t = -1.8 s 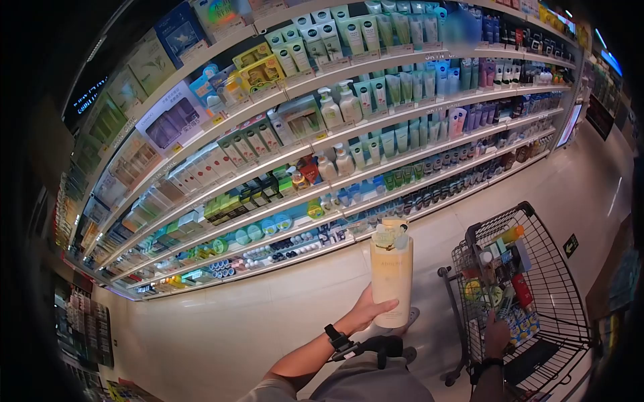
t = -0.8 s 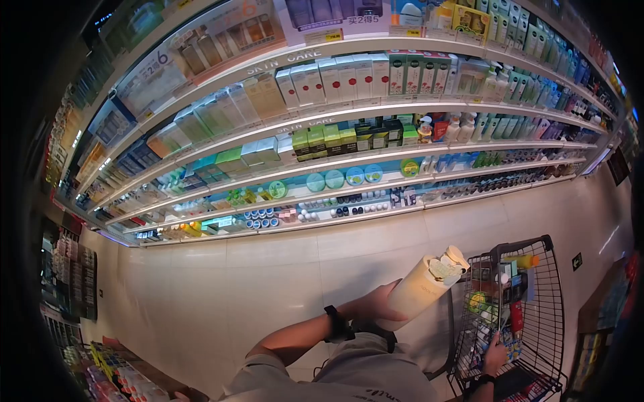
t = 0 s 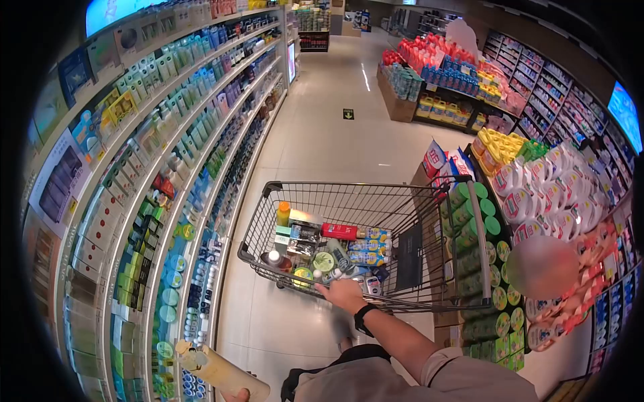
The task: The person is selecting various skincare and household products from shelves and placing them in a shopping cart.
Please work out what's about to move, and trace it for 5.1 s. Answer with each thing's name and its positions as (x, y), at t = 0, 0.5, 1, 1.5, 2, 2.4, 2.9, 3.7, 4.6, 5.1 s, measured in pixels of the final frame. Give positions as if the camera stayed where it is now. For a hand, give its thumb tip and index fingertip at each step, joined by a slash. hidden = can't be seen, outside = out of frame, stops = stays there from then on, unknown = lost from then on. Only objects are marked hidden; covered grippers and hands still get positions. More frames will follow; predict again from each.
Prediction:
cream pump bottle: (226, 375) outside hidden hidden hidden hidden hidden hidden hidden hidden
black wire shopping cart: (362, 244) (324, 347) outside outside outside outside outside outside outside outside
left hand: (243, 384)/(223, 367) outside unknown
right hand: (319, 284)/(338, 291) (316, 382)/(337, 380) outside outside outside unknown

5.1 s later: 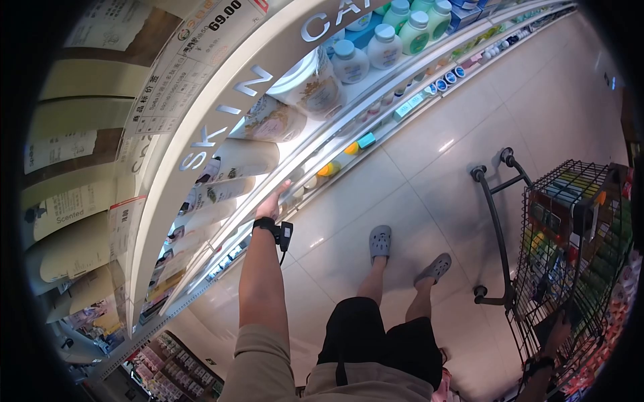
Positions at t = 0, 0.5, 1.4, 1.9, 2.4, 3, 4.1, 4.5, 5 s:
black wire shopping cart: (569, 256) (569, 256) (580, 292) (573, 316) (555, 332) stops
green pump bottle: hidden hidden (574, 296) (574, 296) hidden hidden hidden (555, 297) hidden
left hand: (288, 180)/(280, 175) (293, 185)/(279, 177) (353, 307)/(355, 299) (374, 277)/(376, 267) (374, 333)/(375, 321) (350, 388)/(352, 378) (356, 377)/(359, 366) (437, 399)/(451, 391) unknown
right hand: (564, 307)/(560, 313) (563, 307)/(561, 314) (541, 332)/(545, 329) (527, 357)/(528, 351) (533, 313)/(531, 311) (503, 302)/(507, 298) (530, 304)/(523, 302) (567, 302)/(567, 305) unknown

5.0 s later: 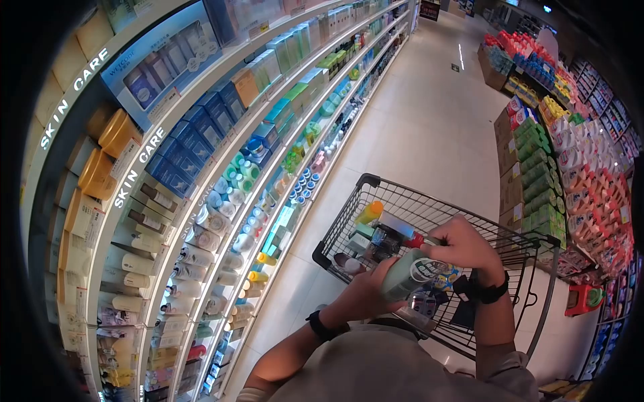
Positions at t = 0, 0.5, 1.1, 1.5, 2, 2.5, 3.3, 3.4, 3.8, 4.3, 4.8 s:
black wire shopping cart: (433, 261) (433, 261) (385, 300) (398, 316) (421, 352) (408, 374) (402, 283) (398, 280) stops
green pump bottle: (408, 274) (322, 304) (284, 340) (314, 379) outside outside (190, 353) (190, 347) (195, 337) (199, 333) hidden
left hand: (400, 301)/(399, 254) (332, 336)/(328, 290) (301, 359)/(286, 319) (330, 393)/(317, 357) outside/(353, 401) outside (209, 347)/(202, 347) (210, 342)/(201, 342) (212, 334)/(204, 335) (213, 329)/(208, 331) (211, 326)/(207, 328)
right hand: (430, 246)/(444, 247) (362, 275)/(361, 267) (308, 361)/(306, 341) (339, 387)/(336, 368) outside/(357, 394) (351, 399)/(339, 383) (373, 320)/(388, 321) (370, 318)/(384, 322) (370, 314)/(379, 320) stops

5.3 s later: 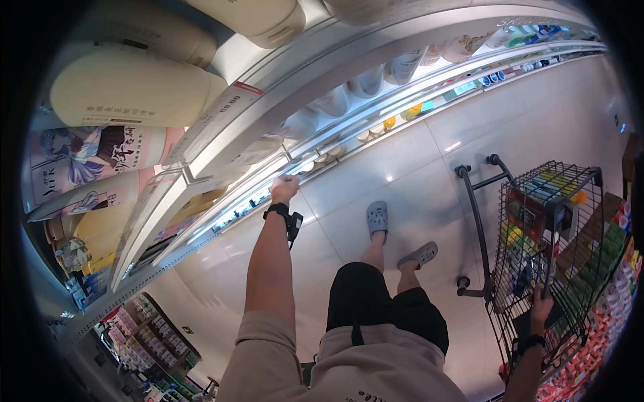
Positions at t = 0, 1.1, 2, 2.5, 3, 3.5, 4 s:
black wire shopping cart: (548, 251) (559, 269) (536, 253) stops
red bottle with gold cap: (555, 245) (555, 245) (555, 245) (551, 253) (544, 253) (566, 274) (578, 375)
left hand: (295, 170)/(293, 175) (386, 299)/(387, 291) (442, 304)/(441, 297) (413, 360)/(410, 352) (415, 353)/(412, 346) (525, 326)/(528, 318) unknown
right hand: (539, 283)/(535, 291) (540, 300)/(539, 305) (566, 273)/(564, 270) (555, 269)/(557, 262) (542, 273)/(545, 270) (576, 282)/(575, 283) unknown

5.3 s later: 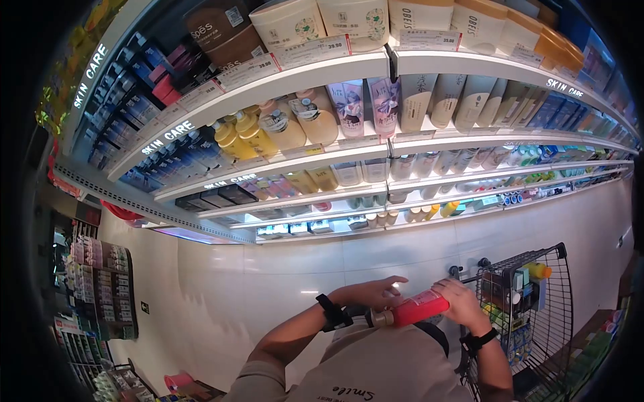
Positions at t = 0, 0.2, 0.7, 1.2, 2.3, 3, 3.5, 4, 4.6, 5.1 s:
black wire shopping cart: (523, 317) (523, 317) (523, 317) (518, 314) (517, 296) (519, 284) (530, 299) (557, 309) (542, 320) (542, 320)
red bottle with gold cap: (418, 308) (398, 301) (340, 234) (341, 200) hidden hidden (343, 194) stops
left hand: (402, 307)/(410, 284) (389, 303)/(399, 300) (345, 234)/(346, 239) (344, 193)/(344, 201) (330, 175)/(338, 176) (342, 201)/(342, 201) (350, 267)/(352, 266) (391, 269)/(393, 266) (415, 310)/(414, 303) (445, 302)/(442, 297)
right hand: (440, 302)/(438, 284) (422, 290)/(415, 273) (497, 287)/(511, 270) (502, 315)/(517, 310) (502, 313)/(516, 305) (504, 312)/(516, 306) (509, 303)/(511, 313) (542, 298)/(536, 299) (525, 348)/(520, 351) (517, 351)/(513, 352)

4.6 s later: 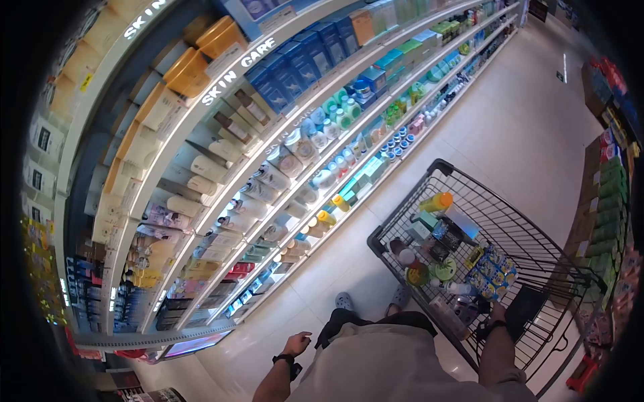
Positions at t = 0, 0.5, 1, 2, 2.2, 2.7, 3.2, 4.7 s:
tall beige bottle: (450, 318) (450, 318) (450, 318) hidden hidden hidden (470, 314) (392, 300)
left hand: (312, 335)/(313, 329) (326, 321)/(328, 316) (313, 336)/(315, 331) (311, 366)/(312, 359) (309, 365)/(310, 358) (307, 357)/(309, 351) (337, 325)/(341, 317) (364, 318)/(358, 290)
right hand: (496, 298)/(495, 302) (495, 301)/(493, 303) (467, 325)/(466, 326) (461, 345)/(465, 346) (462, 345)/(464, 347) (468, 352)/(472, 348) (485, 313)/(488, 304) (430, 285)/(432, 271)

